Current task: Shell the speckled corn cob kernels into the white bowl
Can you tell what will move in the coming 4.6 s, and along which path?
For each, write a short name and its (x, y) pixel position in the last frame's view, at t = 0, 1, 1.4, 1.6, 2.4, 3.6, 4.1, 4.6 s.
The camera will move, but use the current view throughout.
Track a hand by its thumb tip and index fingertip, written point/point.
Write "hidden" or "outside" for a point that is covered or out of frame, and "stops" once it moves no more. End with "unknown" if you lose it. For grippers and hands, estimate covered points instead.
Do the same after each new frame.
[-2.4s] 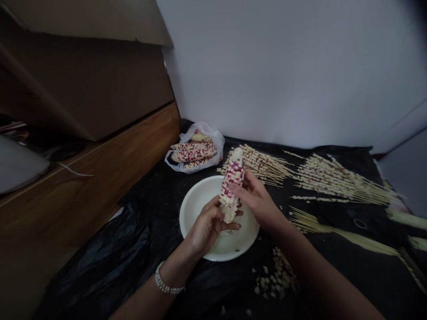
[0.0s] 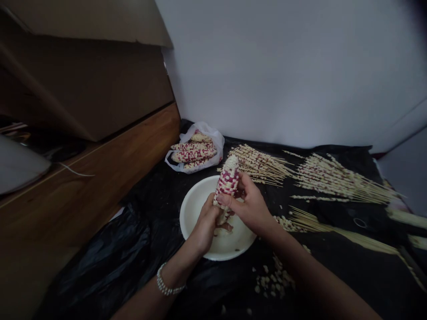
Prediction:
purple and white speckled corn cob: (228, 188) (234, 186) (239, 185) (238, 186) (241, 186) (240, 190) (244, 191) (244, 191)
left hand: (224, 210)/(228, 196) (223, 205)/(229, 200) (233, 201)/(233, 199) (233, 203)/(232, 198) (230, 202)/(232, 195) (233, 203)/(239, 214) (234, 204)/(241, 221) (233, 202)/(248, 230)
right hand: (218, 196)/(227, 179) (220, 193)/(233, 181) (228, 186)/(239, 177) (228, 187)/(238, 179) (231, 182)/(242, 177) (231, 181)/(240, 176) (233, 180)/(242, 176) (236, 180)/(241, 175)

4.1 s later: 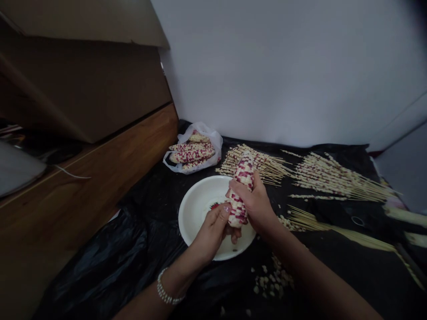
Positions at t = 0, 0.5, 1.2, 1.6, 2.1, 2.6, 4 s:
purple and white speckled corn cob: (241, 191) (242, 191) (225, 191) (237, 187) (244, 191) (234, 200) (232, 201)
left hand: (232, 204)/(239, 221) (230, 203)/(245, 230) (216, 186)/(221, 203) (211, 175)/(222, 200) (227, 188)/(227, 199) (225, 201)/(223, 203) (224, 208)/(218, 213)
right hand: (231, 181)/(240, 176) (233, 180)/(239, 175) (237, 192)/(224, 173) (235, 196)/(240, 185) (238, 202)/(242, 182) (229, 213)/(235, 188) (228, 212)/(234, 187)

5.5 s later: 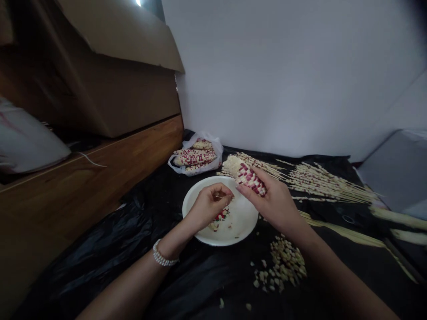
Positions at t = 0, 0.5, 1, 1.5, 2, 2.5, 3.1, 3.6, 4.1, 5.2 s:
purple and white speckled corn cob: (246, 175) (258, 168) (250, 176) (235, 188) (236, 188) (234, 192) (229, 195) (234, 191) (230, 195) (233, 192)
left hand: (235, 197)/(231, 199) (262, 235)/(263, 238) (229, 185)/(229, 184) (228, 190)/(227, 185) (228, 197)/(228, 187) (228, 187)/(226, 190) (223, 196)/(220, 194) (231, 187)/(230, 191) (226, 193)/(223, 195) (227, 193)/(223, 195)
right hand: (240, 185)/(244, 169) (251, 177)/(255, 162) (243, 186)/(247, 170) (234, 198)/(236, 179) (231, 197)/(234, 180) (232, 199)/(235, 179) (227, 204)/(231, 183) (231, 201)/(234, 180) (226, 203)/(231, 183) (230, 201)/(234, 179)

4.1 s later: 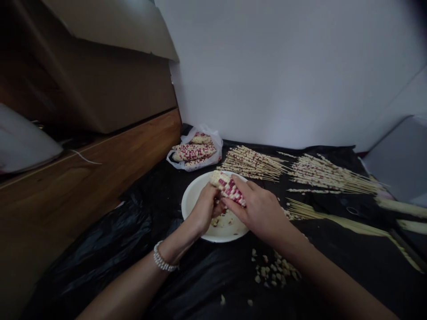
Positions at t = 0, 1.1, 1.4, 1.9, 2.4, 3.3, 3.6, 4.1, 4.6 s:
purple and white speckled corn cob: (230, 189) (233, 187) (229, 190) (231, 188) (230, 191) (229, 190) (231, 187) (239, 181) (236, 188)
left hand: (225, 188)/(223, 190) (226, 188)/(223, 190) (226, 197)/(221, 192) (224, 197)/(220, 190) (225, 185)/(220, 198) (226, 184)/(220, 194) (224, 192)/(222, 191) (224, 189)/(224, 188) (220, 189)/(224, 186)
right hand: (226, 198)/(231, 178) (229, 196)/(233, 173) (226, 198)/(230, 176) (227, 197)/(231, 174) (229, 198)/(231, 176) (228, 197)/(229, 176) (229, 196)/(231, 175) (238, 189)/(241, 169) (232, 195)/(236, 177)

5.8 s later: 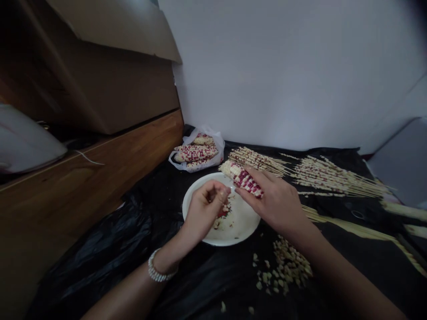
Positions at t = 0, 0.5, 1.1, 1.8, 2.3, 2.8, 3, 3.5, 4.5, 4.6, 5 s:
purple and white speckled corn cob: (243, 180) (235, 187) (230, 190) (232, 189) (227, 193) (231, 192) (230, 193) (227, 194) (232, 191) (234, 191) (229, 196)
left hand: (235, 191)/(230, 199) (229, 183)/(223, 196) (224, 199)/(222, 195) (221, 184)/(224, 199) (220, 190)/(223, 206) (221, 188)/(222, 207) (221, 185)/(224, 207) (222, 203)/(216, 199) (224, 198)/(221, 200) (223, 192)/(222, 202) (225, 205)/(220, 204)
right hand: (241, 187)/(245, 168) (233, 195)/(236, 175) (230, 199)/(231, 177) (235, 196)/(235, 174) (236, 198)/(229, 181) (232, 200)/(232, 179) (233, 200)/(232, 179) (229, 203)/(229, 182) (232, 201)/(232, 179) (233, 201)/(232, 178) (232, 203)/(229, 181)

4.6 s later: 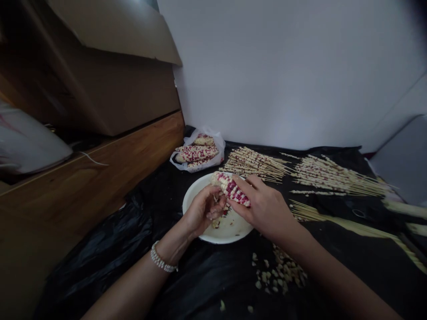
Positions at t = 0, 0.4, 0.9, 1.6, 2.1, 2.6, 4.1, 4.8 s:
left hand: (222, 190)/(222, 200) (224, 203)/(220, 202) (223, 196)/(222, 204) (224, 198)/(223, 205) (222, 188)/(224, 200) (224, 200)/(225, 201) (222, 180)/(224, 201) (222, 193)/(222, 197)
right hand: (232, 199)/(232, 177) (232, 201)/(229, 180) (231, 201)/(228, 180) (232, 201)/(228, 182) (234, 199)/(229, 178) (235, 199)/(225, 182) (233, 200)/(227, 178) (233, 200)/(230, 177)

